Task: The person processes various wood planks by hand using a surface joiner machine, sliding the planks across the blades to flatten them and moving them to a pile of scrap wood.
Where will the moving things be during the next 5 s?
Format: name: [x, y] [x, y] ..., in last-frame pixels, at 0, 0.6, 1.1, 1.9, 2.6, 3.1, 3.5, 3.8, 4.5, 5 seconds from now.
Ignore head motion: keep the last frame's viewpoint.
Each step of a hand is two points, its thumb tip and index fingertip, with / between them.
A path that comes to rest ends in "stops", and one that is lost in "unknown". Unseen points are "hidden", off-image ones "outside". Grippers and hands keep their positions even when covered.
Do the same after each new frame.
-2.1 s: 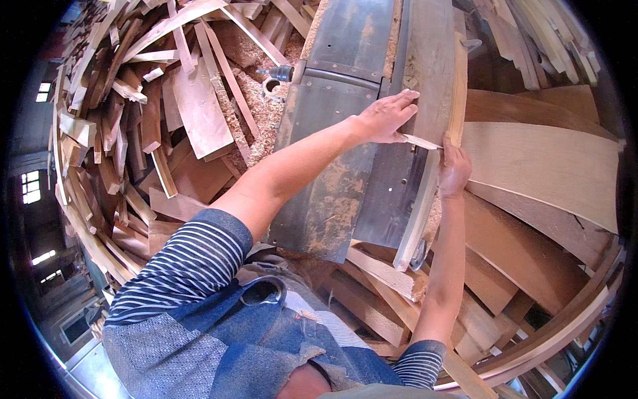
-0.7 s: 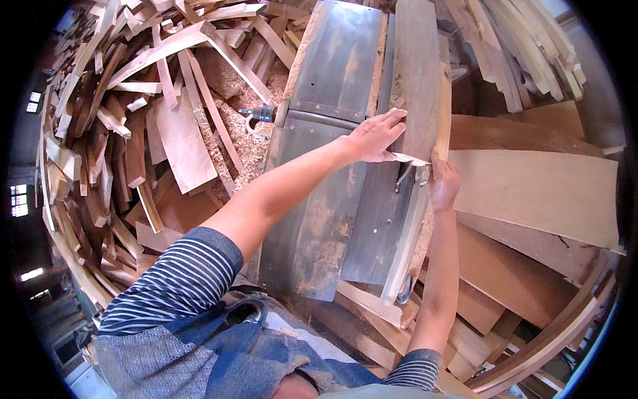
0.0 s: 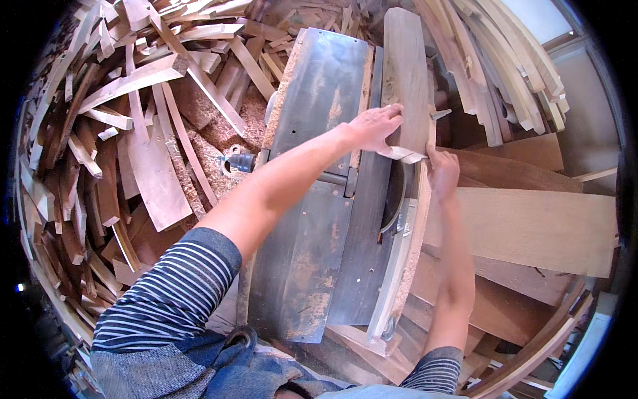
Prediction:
thick wooden plank with a weathered face: [407, 78] [407, 61] [326, 105] [297, 387] [345, 381] [336, 351] [348, 330] [357, 320] [360, 309] [368, 284]
left hand: [387, 150]/[397, 121] [416, 69]/[415, 75] [310, 122]/[321, 131] [276, 360]/[265, 369] outside/[348, 361] [346, 348]/[342, 325] [351, 324]/[348, 308] [360, 306]/[355, 292] [365, 283]/[360, 271] [373, 248]/[365, 241]
right hand: [429, 160]/[427, 146] [452, 90]/[445, 76] [377, 212]/[353, 195] outside/[337, 395] outside outside [344, 391]/[341, 378] [355, 382]/[351, 368] [357, 374]/[355, 359] [368, 359]/[365, 341]

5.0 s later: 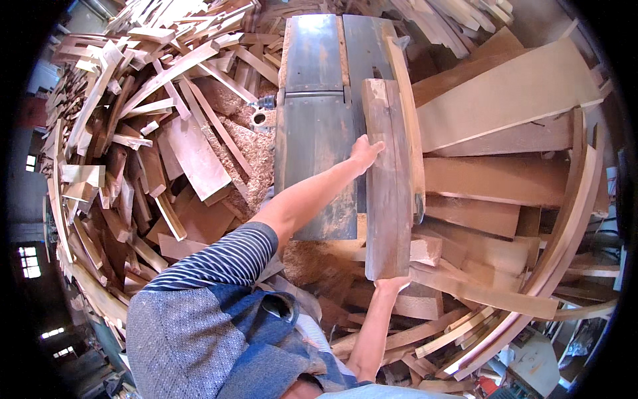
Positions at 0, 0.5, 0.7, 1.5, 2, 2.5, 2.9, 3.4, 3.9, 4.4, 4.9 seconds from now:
thick wooden plank with a weathered face: [388, 177] [390, 143] [389, 137] [394, 135] [392, 127] [388, 112] [388, 99] [386, 89] [384, 79] [383, 71] [375, 45]
left hand: [382, 145]/[375, 145] [374, 214]/[366, 224] [376, 211]/[368, 235] [374, 208]/[380, 228] [372, 194]/[375, 219] [371, 170]/[375, 195] [370, 151]/[377, 173] [370, 129]/[376, 148] [369, 114]/[373, 134] [368, 102]/[374, 122] [364, 69]/[367, 83]
right hand: [410, 261]/[403, 242] [412, 215]/[406, 197] [412, 211]/[407, 195] [410, 231]/[413, 210] [415, 217]/[414, 198] [412, 195]/[414, 175] [414, 175]/[413, 154] [411, 152]/[410, 132] [410, 138]/[407, 118] [409, 124]/[405, 106] [403, 84]/[400, 69]

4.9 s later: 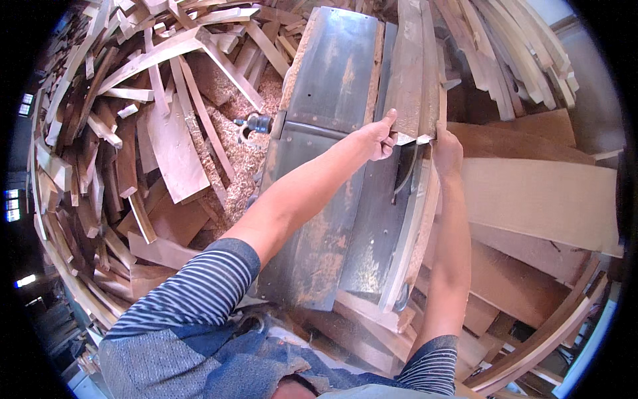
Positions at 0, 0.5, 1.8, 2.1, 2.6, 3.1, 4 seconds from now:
thick wooden plank with a weathered face: [412, 65] [396, 50] [298, 243] [318, 256] [330, 241] stops
pale sawn wooden plank: hidden [428, 56] [404, 363] [339, 384] [278, 358] [216, 360] [112, 227]
left hand: [396, 110]/[393, 130] [380, 77]/[352, 71] [249, 376]/[255, 333] [294, 360]/[280, 321] [255, 324]/[275, 308] [179, 321]/[206, 310] [88, 249]/[104, 222]
right hand: [435, 139]/[438, 120] [444, 105]/[443, 93] outside outside outside/[330, 398] outside [225, 299]/[228, 304]

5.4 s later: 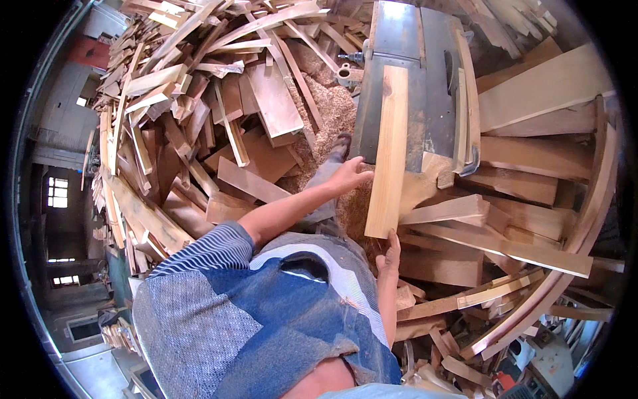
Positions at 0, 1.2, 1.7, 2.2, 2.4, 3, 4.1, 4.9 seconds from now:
thick wooden plank with a weathered face: [390, 150] [391, 168] [394, 159] [405, 162] [409, 165] [398, 165] [389, 134] [376, 110]
left hand: [374, 176]/[363, 161] [370, 230]/[384, 210] [360, 177]/[359, 171] [377, 161]/[375, 165] [380, 155]/[382, 163] [401, 142]/[381, 131] [400, 122]/[391, 106] [395, 98]/[385, 82]
right hand: [392, 230]/[388, 224] [385, 232]/[386, 228] [389, 234]/[388, 232] [406, 237]/[392, 230] [409, 240]/[394, 235] [408, 249]/[396, 238] [385, 202]/[372, 215] [370, 178]/[382, 186]

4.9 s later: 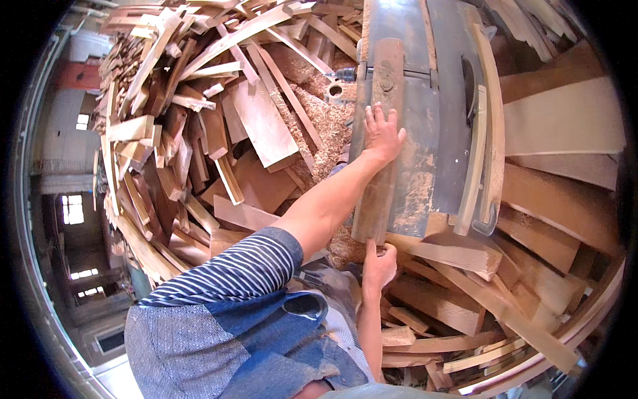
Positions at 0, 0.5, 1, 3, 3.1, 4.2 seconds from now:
thick wooden plank with a weathered face: [382, 138] [384, 136] [375, 178] [392, 81] [392, 79] [401, 4]
left hand: [402, 132]/[390, 109] [401, 138]/[390, 115] [400, 161]/[386, 138] [410, 47]/[398, 33] [410, 44]/[398, 31] [385, 24]/[376, 18]
right hand: [368, 240]/[383, 245] [351, 232]/[380, 207] [346, 271]/[373, 252] [367, 141]/[393, 111] [368, 137]/[394, 107] [396, 48]/[418, 24]

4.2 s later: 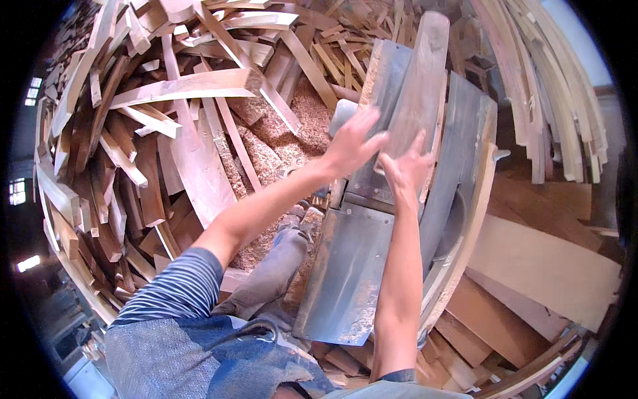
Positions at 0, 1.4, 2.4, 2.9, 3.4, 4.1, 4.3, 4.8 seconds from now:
thick wooden plank with a weathered face: [419, 95] [366, 341] [395, 327] [392, 332] [395, 329] [401, 318] [402, 318] [406, 315]
left hand: [389, 139]/[378, 113] [368, 321]/[367, 310] [411, 303]/[410, 298] [407, 300]/[405, 293] [411, 296]/[407, 293] [414, 283]/[410, 280] [416, 280]/[410, 280] [422, 281]/[415, 281]
right hand: [386, 161]/[427, 134] [331, 396]/[337, 382] [371, 375]/[361, 366] [363, 378]/[354, 379] [366, 374]/[356, 377] [370, 369]/[359, 370] [371, 368]/[359, 368] [373, 364]/[362, 366]

